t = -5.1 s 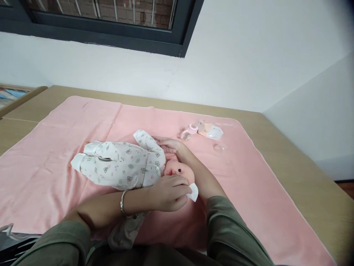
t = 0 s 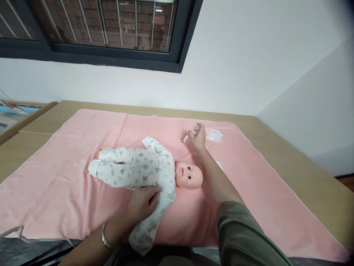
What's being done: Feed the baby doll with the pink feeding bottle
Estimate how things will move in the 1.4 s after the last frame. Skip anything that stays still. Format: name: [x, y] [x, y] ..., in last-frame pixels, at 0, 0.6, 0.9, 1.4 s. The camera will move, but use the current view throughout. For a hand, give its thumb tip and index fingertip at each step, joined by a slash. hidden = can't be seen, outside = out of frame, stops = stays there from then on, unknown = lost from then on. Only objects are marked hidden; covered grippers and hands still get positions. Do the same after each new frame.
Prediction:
left hand: [155, 193]/[161, 192] [156, 194]/[162, 193] [139, 165]/[141, 165] [136, 163]/[138, 161]
right hand: [190, 131]/[197, 123] [201, 153]/[211, 141] [194, 162]/[192, 158] [193, 163]/[190, 158]

